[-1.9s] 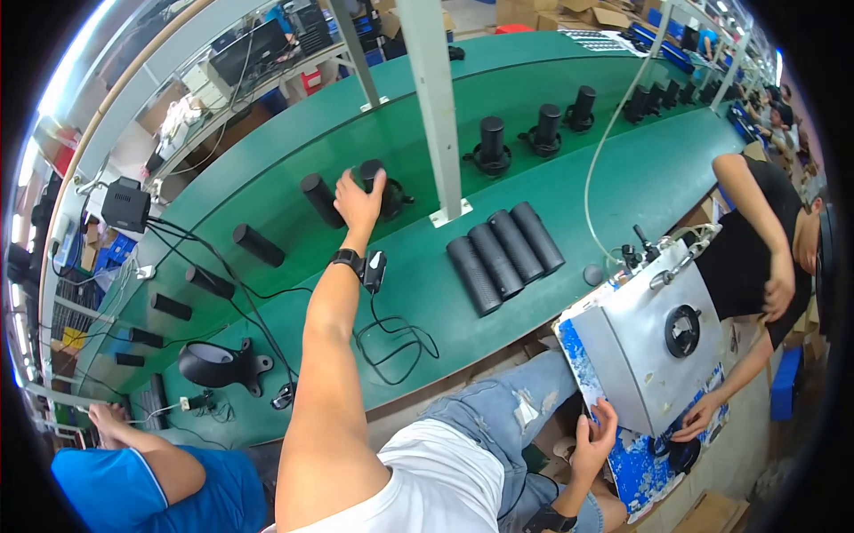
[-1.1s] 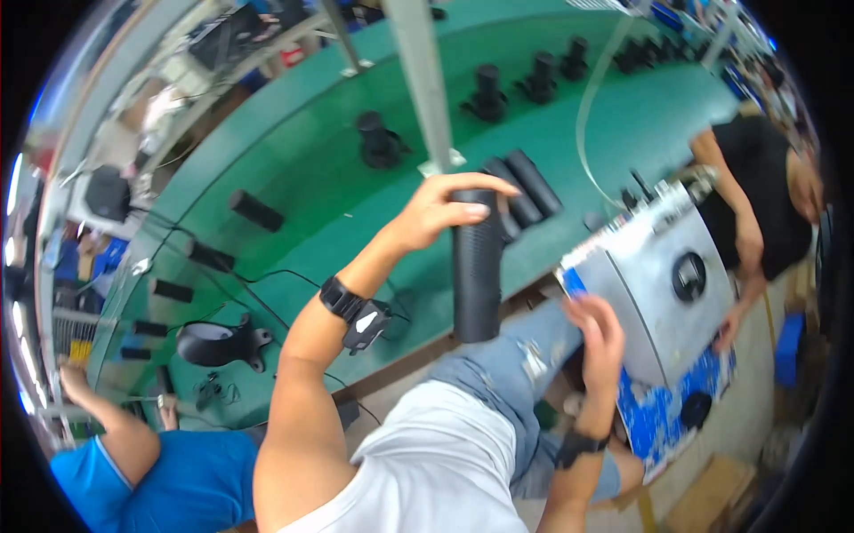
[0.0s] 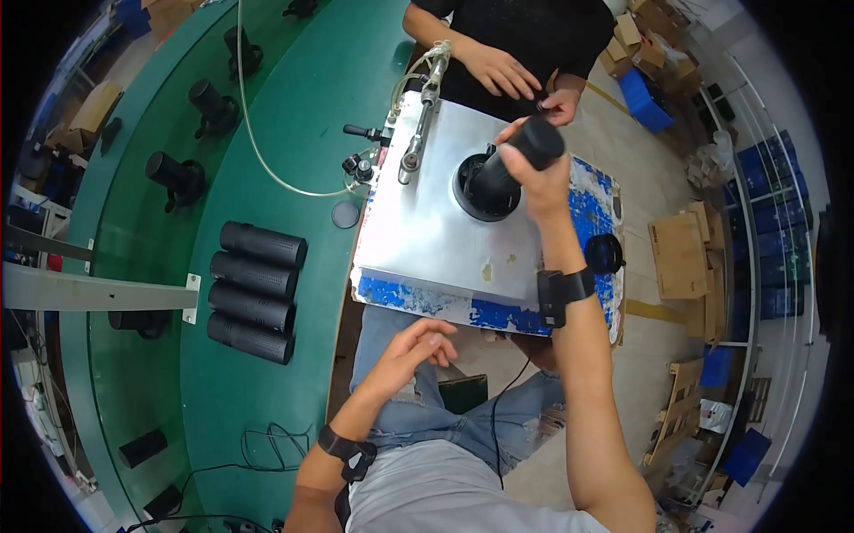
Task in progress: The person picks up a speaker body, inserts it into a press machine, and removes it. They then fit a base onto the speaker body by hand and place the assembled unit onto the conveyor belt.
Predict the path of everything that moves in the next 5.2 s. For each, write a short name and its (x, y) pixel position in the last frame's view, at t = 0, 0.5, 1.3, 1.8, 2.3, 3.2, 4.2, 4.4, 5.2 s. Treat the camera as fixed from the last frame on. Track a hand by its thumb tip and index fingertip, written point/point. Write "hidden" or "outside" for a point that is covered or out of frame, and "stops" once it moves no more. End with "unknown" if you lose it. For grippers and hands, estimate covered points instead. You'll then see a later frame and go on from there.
black cylindrical speaker body: (514, 163) (503, 168) (505, 167) (444, 363) (137, 351) (140, 325) stops
black cylindrical speaker body: (143, 446) (143, 446) (143, 446) (143, 446) (143, 446) (140, 417) (519, 333) (521, 356) (507, 164)
left hand: (438, 336)/(454, 331) (441, 327)/(456, 316) (354, 118)/(349, 131) (454, 403)/(419, 322) (137, 343)/(127, 359) (122, 401)/(116, 406) (469, 382)/(463, 342) (450, 368)/(478, 358) (417, 335)/(428, 328)
right hand: (505, 149)/(513, 129) (485, 160)/(498, 143) (488, 159)/(506, 140) (435, 459)/(431, 308) (455, 358)/(452, 334) (476, 346)/(471, 337) (559, 364)/(534, 301) (608, 391)/(590, 319) (490, 146)/(513, 124)

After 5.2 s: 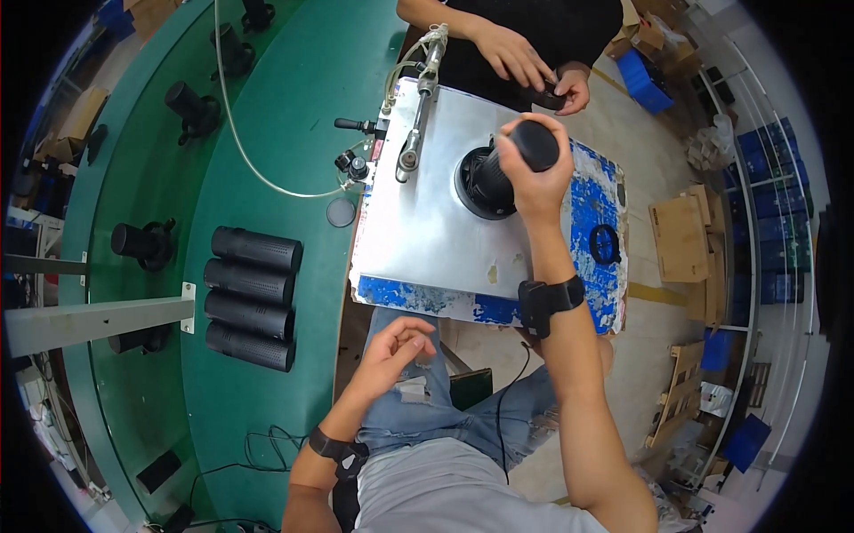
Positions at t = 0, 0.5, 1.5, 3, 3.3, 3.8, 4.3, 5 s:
black cylindrical speaker body: (514, 163) (520, 162) (517, 168) (119, 409) (137, 373) (143, 348) stops
black cylindrical speaker body: (157, 470) (157, 470) (157, 470) (157, 470) (157, 470) (157, 470) (330, 411) (434, 369)
left hand: (421, 341)/(432, 332) (368, 167)/(379, 158) (341, 96)/(340, 90) (119, 371)/(110, 379) (131, 350)/(123, 366) (140, 416)/(128, 420) (321, 416)/(315, 407) (402, 374)/(400, 357)
right hand: (496, 144)/(521, 120) (517, 168)/(510, 128) (504, 166)/(515, 133) (464, 358)/(454, 343) (464, 352)/(458, 339) (464, 347)/(460, 335) (437, 399)/(427, 369) (442, 401)/(431, 374)

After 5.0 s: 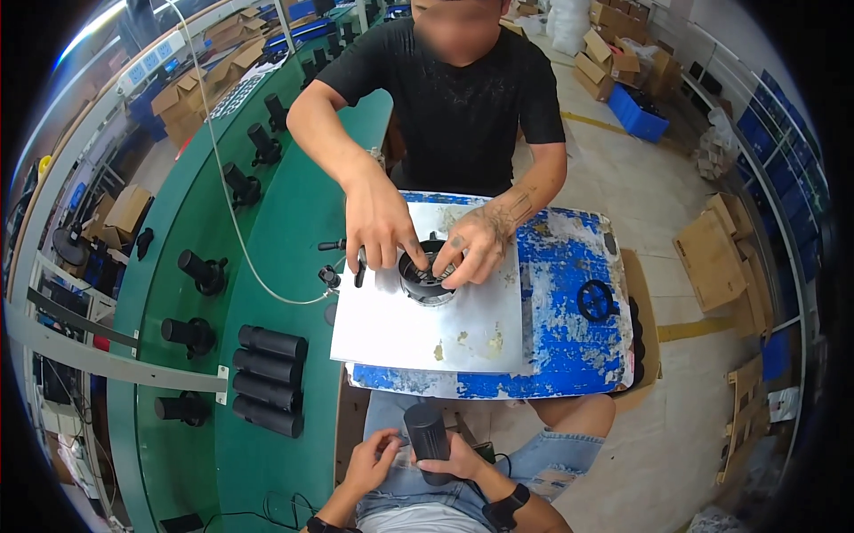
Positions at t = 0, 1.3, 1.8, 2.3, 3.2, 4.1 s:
black cylindrical speaker body: (430, 441) (502, 425) (490, 434) (508, 409) (520, 408) (445, 248)
left hand: (393, 444)/(394, 430) (458, 469)/(452, 418) (459, 471)/(454, 430) (461, 457)/(447, 396) (465, 441)/(454, 375) (386, 372)/(384, 354)
right hand: (421, 464)/(414, 442) (560, 430)/(541, 383) (531, 449)/(524, 384) (576, 422)/(554, 354) (581, 454)/(597, 384) (423, 249)/(425, 215)

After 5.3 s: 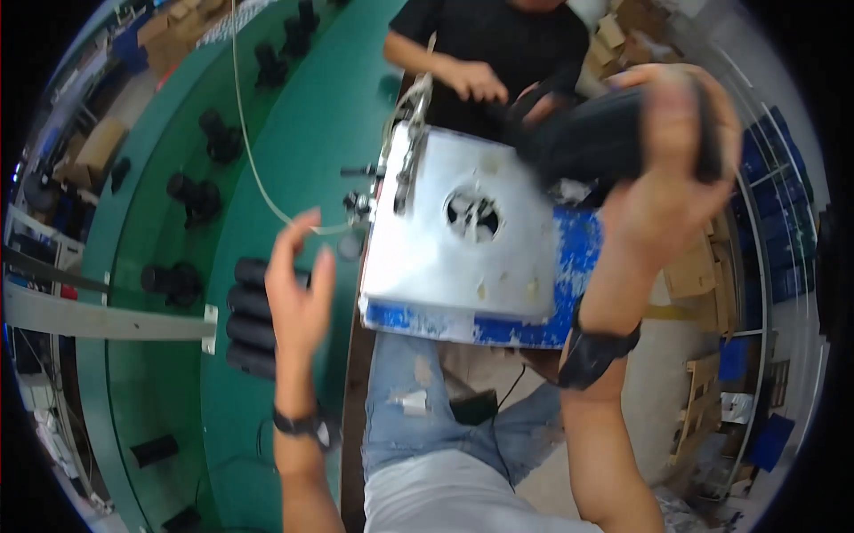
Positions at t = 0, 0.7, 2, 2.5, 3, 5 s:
black cylindrical speaker body: (614, 137) (444, 397) (146, 386) (160, 300) stops
black cylindrical speaker body: (155, 450) (155, 450) (155, 450) (155, 450) (154, 439) (547, 347)
left hand: (338, 255)/(321, 219) (440, 430)/(417, 380) (146, 368)/(131, 376) (119, 389)/(100, 393) (133, 414)/(121, 417) (509, 408)/(503, 344)
right hand: (632, 108)/(652, 91) (416, 412)/(434, 368) (445, 385)/(445, 379) (468, 377)/(468, 372) (450, 384)/(450, 377) (612, 379)/(600, 316)

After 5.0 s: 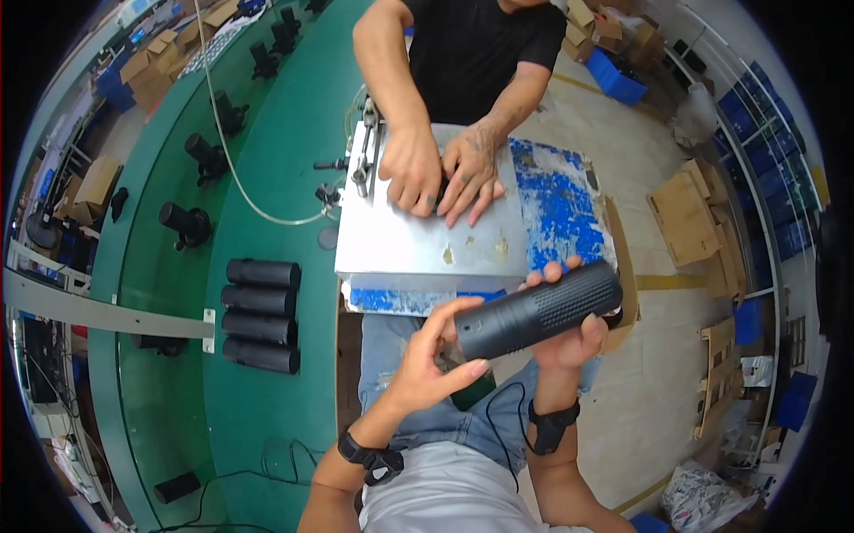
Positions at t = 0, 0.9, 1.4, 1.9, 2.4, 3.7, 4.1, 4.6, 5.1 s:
black cylindrical speaker body: (536, 310) (517, 331) (542, 269) (467, 169) (470, 176) (511, 259) (436, 327) (138, 416) (164, 368)
left hand: (486, 367)/(472, 300) (477, 375)/(466, 315) (469, 297)/(474, 269) (417, 313)/(423, 303) (335, 184)/(336, 175) (375, 286)/(357, 295) (422, 383)/(385, 333) (173, 380)/(164, 388) (149, 379)/(140, 391)
right hand: (595, 324)/(573, 258) (585, 337)/(565, 279) (595, 278)/(580, 210) (435, 153)/(451, 128) (429, 163)/(449, 143) (503, 244)/(529, 201) (386, 377)/(390, 309) (388, 353)/(382, 322) (431, 350)/(433, 331)

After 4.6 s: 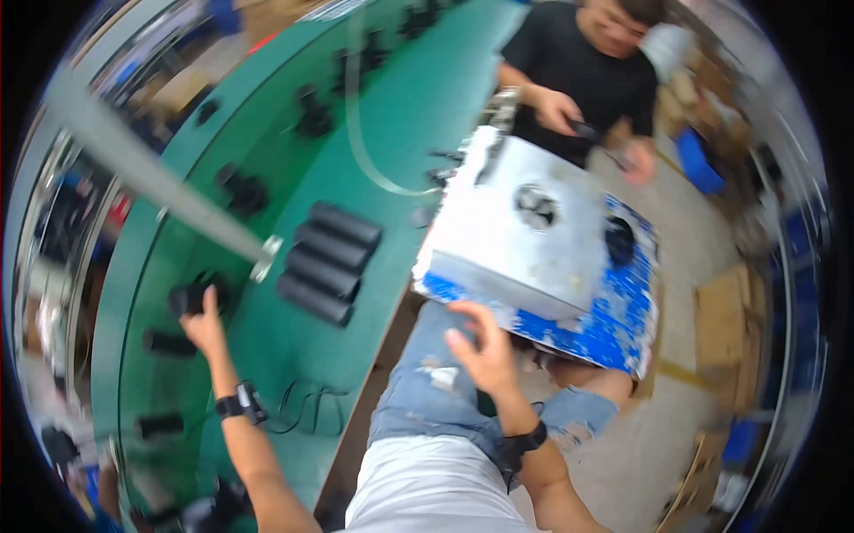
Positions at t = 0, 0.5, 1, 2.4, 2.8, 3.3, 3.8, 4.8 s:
black cylindrical speaker body: (195, 297) (254, 262) stops
black cylindrical speaker body: (169, 344) (169, 344) (185, 334) (550, 363) (555, 362) (574, 354) (590, 346) (563, 203)
left hand: (214, 286)/(199, 290) (184, 276)/(168, 283) (163, 315)/(154, 319) (510, 364)/(516, 343) (515, 389)/(522, 341) (533, 383)/(546, 322) (541, 360)/(552, 309) (454, 153)/(454, 141)
right hand: (455, 338)/(460, 308) (481, 353)/(489, 337) (486, 359)/(492, 346) (603, 377)/(589, 331) (596, 381)/(590, 337) (623, 376)/(616, 327) (643, 373)/(650, 306) (552, 192)/(564, 178)

